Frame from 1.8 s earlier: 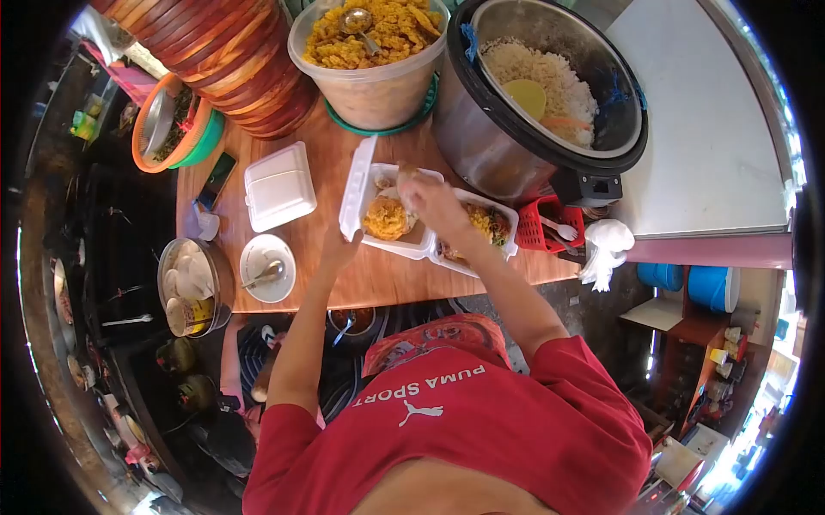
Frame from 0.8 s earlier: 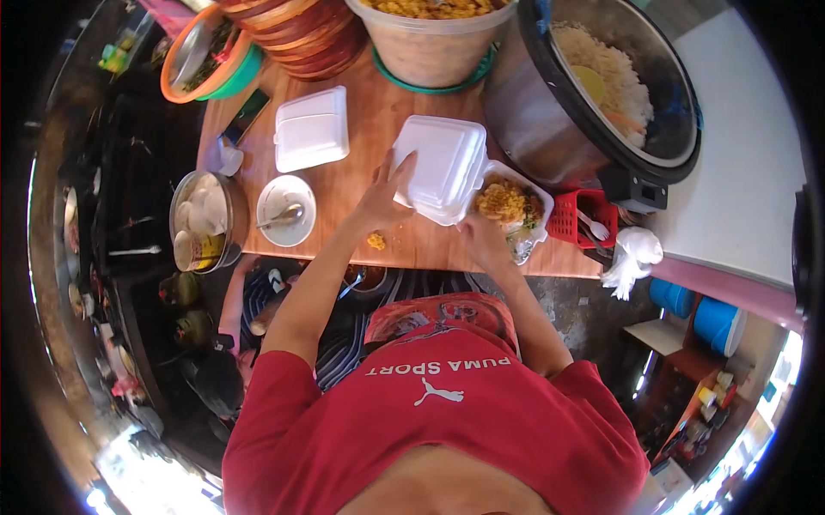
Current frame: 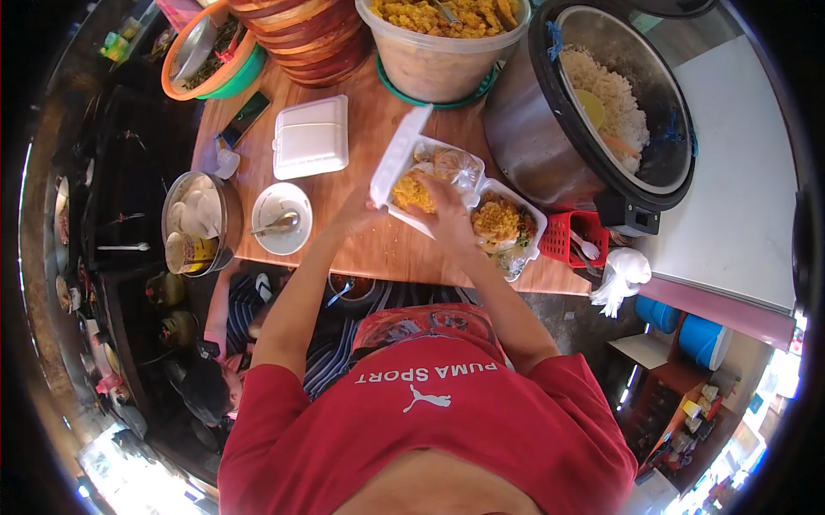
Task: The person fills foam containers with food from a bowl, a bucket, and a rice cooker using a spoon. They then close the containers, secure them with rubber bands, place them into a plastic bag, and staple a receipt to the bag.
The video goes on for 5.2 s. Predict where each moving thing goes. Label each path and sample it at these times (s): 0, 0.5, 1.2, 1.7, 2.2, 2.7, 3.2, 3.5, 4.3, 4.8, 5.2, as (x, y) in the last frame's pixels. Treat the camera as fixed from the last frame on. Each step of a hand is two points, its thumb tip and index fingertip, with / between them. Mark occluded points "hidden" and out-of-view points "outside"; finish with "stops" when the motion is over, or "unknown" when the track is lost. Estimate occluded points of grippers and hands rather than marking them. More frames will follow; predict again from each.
white foam clamshell container: (425, 176) (438, 182) (438, 186) (436, 186) (441, 253) (417, 296) (411, 322) (410, 334) (374, 332) (313, 304) (283, 277)
left hand: (389, 211)/(382, 169) (412, 220)/(414, 174) (431, 186)/(400, 158) (412, 167)/(401, 165) (360, 243)/(387, 234) (371, 292)/(379, 265) (363, 329)/(367, 300) (364, 346)/(367, 316) (342, 331)/(347, 303) (282, 307)/(294, 299) (258, 295)/(275, 289)
right hand: (417, 205)/(424, 179) (453, 212)/(455, 195) (481, 196)/(487, 193) (486, 185)/(480, 186) (479, 200)/(474, 207) (408, 235)/(408, 241) (390, 274)/(386, 269) (384, 289)/(380, 284) (334, 290)/(335, 294) unknown

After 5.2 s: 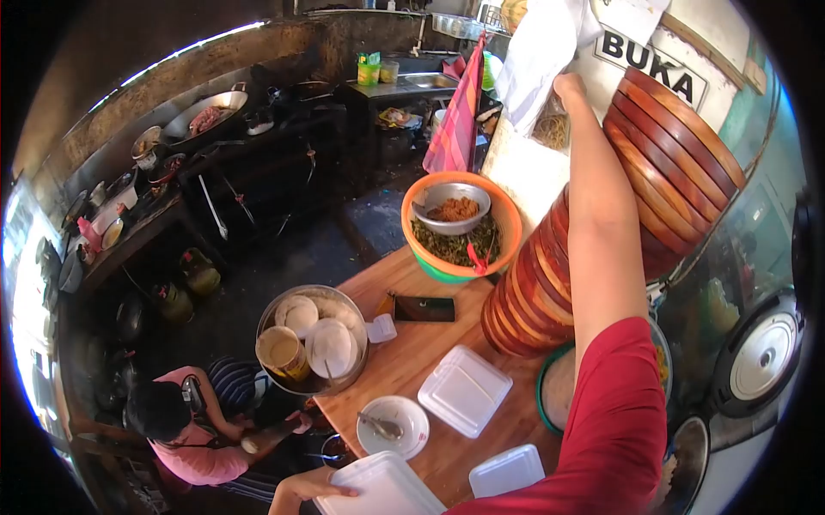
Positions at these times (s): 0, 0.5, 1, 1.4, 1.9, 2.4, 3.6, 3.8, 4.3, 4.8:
white foam clamshell container: (380, 489) (384, 475) (383, 492) outside outside outside outside (404, 511) (443, 502) (483, 482)
white foam clamshell container: (507, 473) (507, 473) (507, 473) (507, 473) (507, 473) (507, 473) (507, 473) (507, 500) (525, 514) outside
thin rubber band: hidden hidden hidden hidden (411, 511) outside outside (404, 500) (443, 490) hidden
left hand: (358, 494)/(360, 486) (363, 482)/(366, 479) (361, 495)/(362, 488) (382, 513)/(385, 489) outside/(409, 509) outside outside/(400, 497) (384, 511)/(385, 493) (426, 504)/(423, 486) (467, 489)/(465, 464)
right hand: (552, 74)/(551, 79) (539, 72)/(543, 77) (567, 67)/(573, 70) (447, 381)/(447, 375) outside/(413, 512) outside outside (476, 511)/(499, 501) outside outside

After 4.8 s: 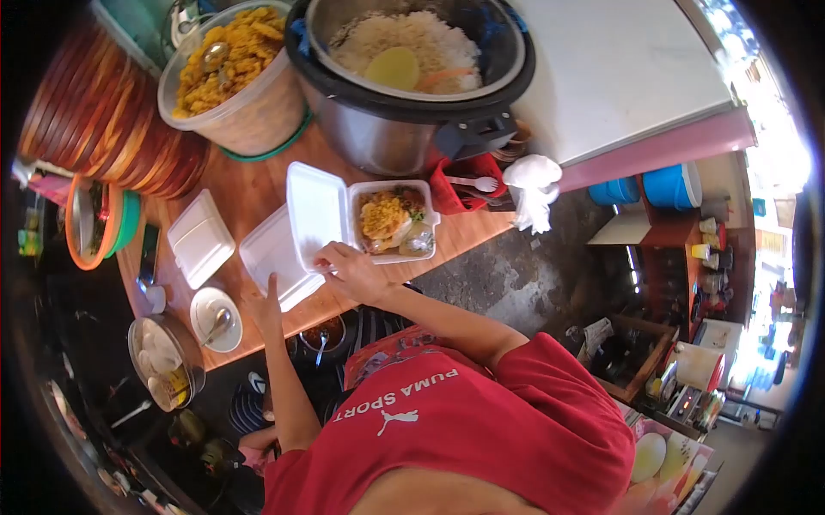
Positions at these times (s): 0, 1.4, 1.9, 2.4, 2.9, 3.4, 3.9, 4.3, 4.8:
white foam clamshell container: (360, 219) (356, 217) (356, 217) (356, 217) (365, 218) (390, 223) (389, 227) stops
small clear plastic sheet: hidden hidden (535, 154) (546, 139) (392, 237) hidden hidden hidden hidden
left hand: (274, 278)/(248, 271) (530, 230)/(537, 196) (529, 222)/(531, 189) (451, 210)/(436, 182) (323, 241)/(307, 224) (419, 265)/(426, 241) (411, 270)/(422, 253) stops
right hand: (328, 272)/(322, 262) (537, 155)/(534, 157) (546, 139)/(548, 140) (580, 145)/(570, 142) (429, 223)/(429, 218) (442, 230)/(435, 215) (439, 238)/(435, 228) (440, 237)/(436, 229) (442, 232)/(439, 229)

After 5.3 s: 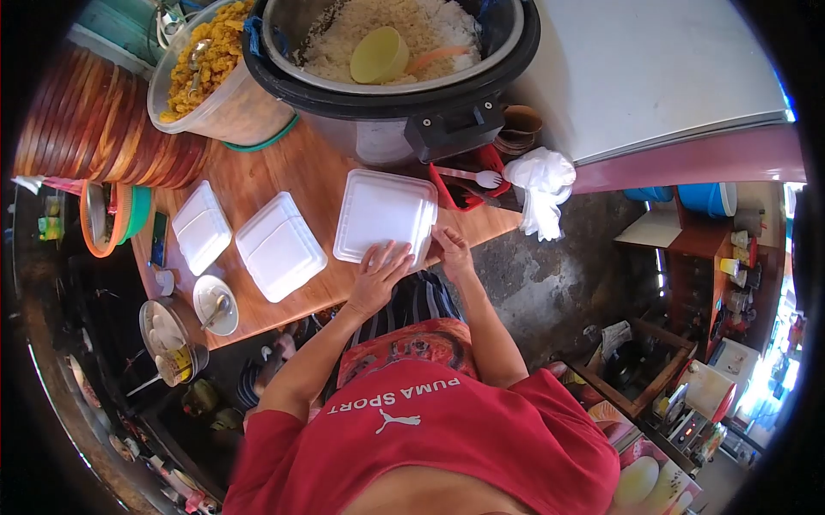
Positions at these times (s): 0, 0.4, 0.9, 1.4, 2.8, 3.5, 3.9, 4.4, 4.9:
white plastic spoon: hidden hidden hidden hidden (351, 238) (328, 238) (318, 236) (297, 209) (282, 270)
white plastic spoon: hidden hidden hidden hidden (352, 255) (327, 278) (261, 301) stops
left hand: (396, 274)/(410, 257) (422, 272)/(431, 245) (453, 229)/(462, 199) (449, 231)/(461, 198) (349, 244)/(350, 231) (319, 273)/(324, 265) (266, 297)/(267, 294) (273, 286)/(267, 291) (266, 295)/(272, 298)
right hand: (433, 230)/(429, 228) (486, 174)/(479, 167) (464, 163)/(463, 158) (461, 152)/(464, 141) (363, 224)/(350, 200) (338, 203)/(337, 199) (307, 206)/(296, 209) (264, 241)/(264, 229) (271, 249)/(270, 244)

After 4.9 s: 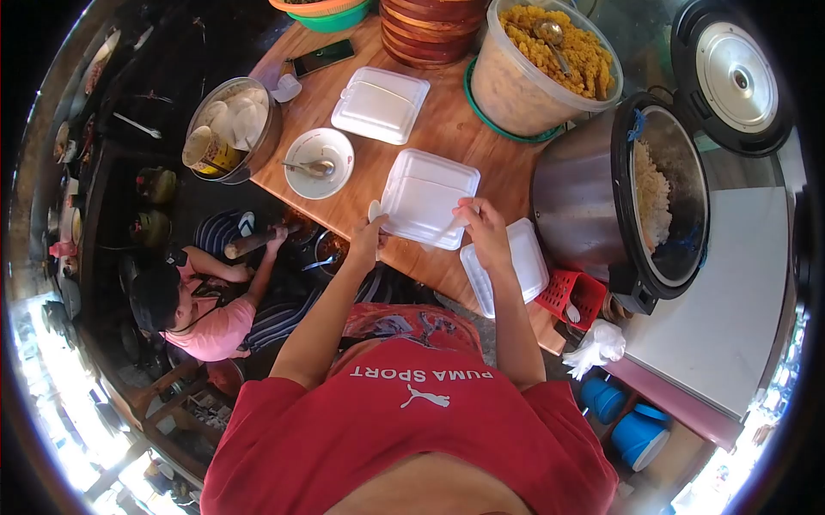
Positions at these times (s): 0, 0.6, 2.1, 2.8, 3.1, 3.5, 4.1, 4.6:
white foam clamshell container: (429, 198) (434, 206) (434, 205) (433, 205) (434, 205) (434, 206) (432, 197) (442, 179)
white plastic spoon: (449, 228) (447, 272) hidden hidden hidden hidden hidden hidden
white plastic spoon: (374, 214) (401, 241) (401, 240) (401, 242) (402, 242) (403, 244) (394, 226) (402, 188)
left hand: (387, 215)/(385, 221) (407, 243)/(408, 253) (406, 248)/(410, 254) (408, 248)/(410, 255) (407, 247)/(410, 252) (411, 248)/(414, 254) (399, 226)/(406, 234) (421, 204)/(428, 209)
right hand: (464, 209)/(461, 202) (468, 282)/(469, 281) (423, 260)/(430, 250) (431, 257)/(431, 248) (435, 258)/(434, 246) (431, 256)/(431, 247) (437, 240)/(442, 236) (484, 180)/(493, 171)

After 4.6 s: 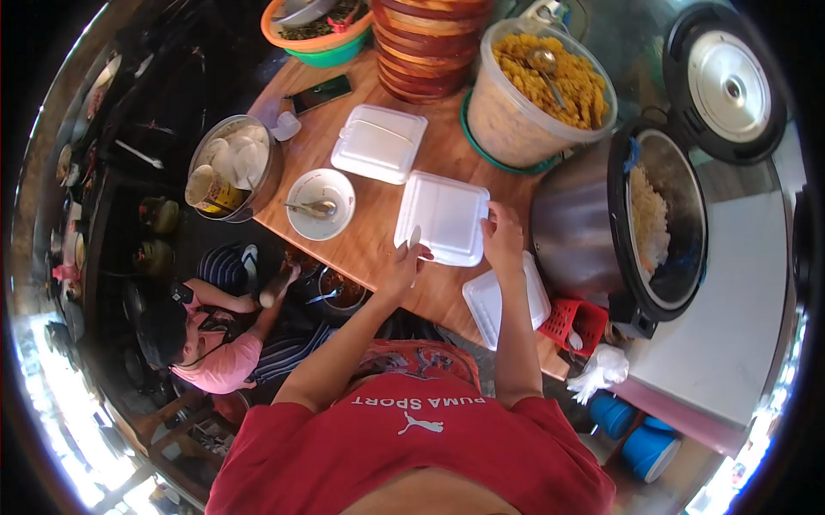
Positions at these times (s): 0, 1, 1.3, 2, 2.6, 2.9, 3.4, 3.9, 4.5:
white plastic spoon: (403, 230) (420, 143) (432, 153) (466, 196) (516, 240) (515, 244) (521, 234) (525, 240) hidden
white plastic spoon: hidden hidden hidden hidden (508, 251) (510, 274) (534, 298) (558, 336) (602, 357)
left hand: (423, 245)/(430, 250) (416, 151)/(420, 152) (424, 162)/(430, 163) (460, 213)/(466, 208) (491, 250)/(499, 254) (500, 248)/(504, 259) (518, 243)/(517, 253) (517, 258)/(526, 250) (487, 255)/(492, 251)
right hand: (483, 219)/(492, 209) (432, 132)/(430, 118) (444, 148)/(443, 134) (484, 196)/(489, 179) (536, 245)/(545, 239) (536, 267)/(544, 263) (545, 317)/(548, 312) (576, 320)/(574, 314) (619, 352)/(624, 351)

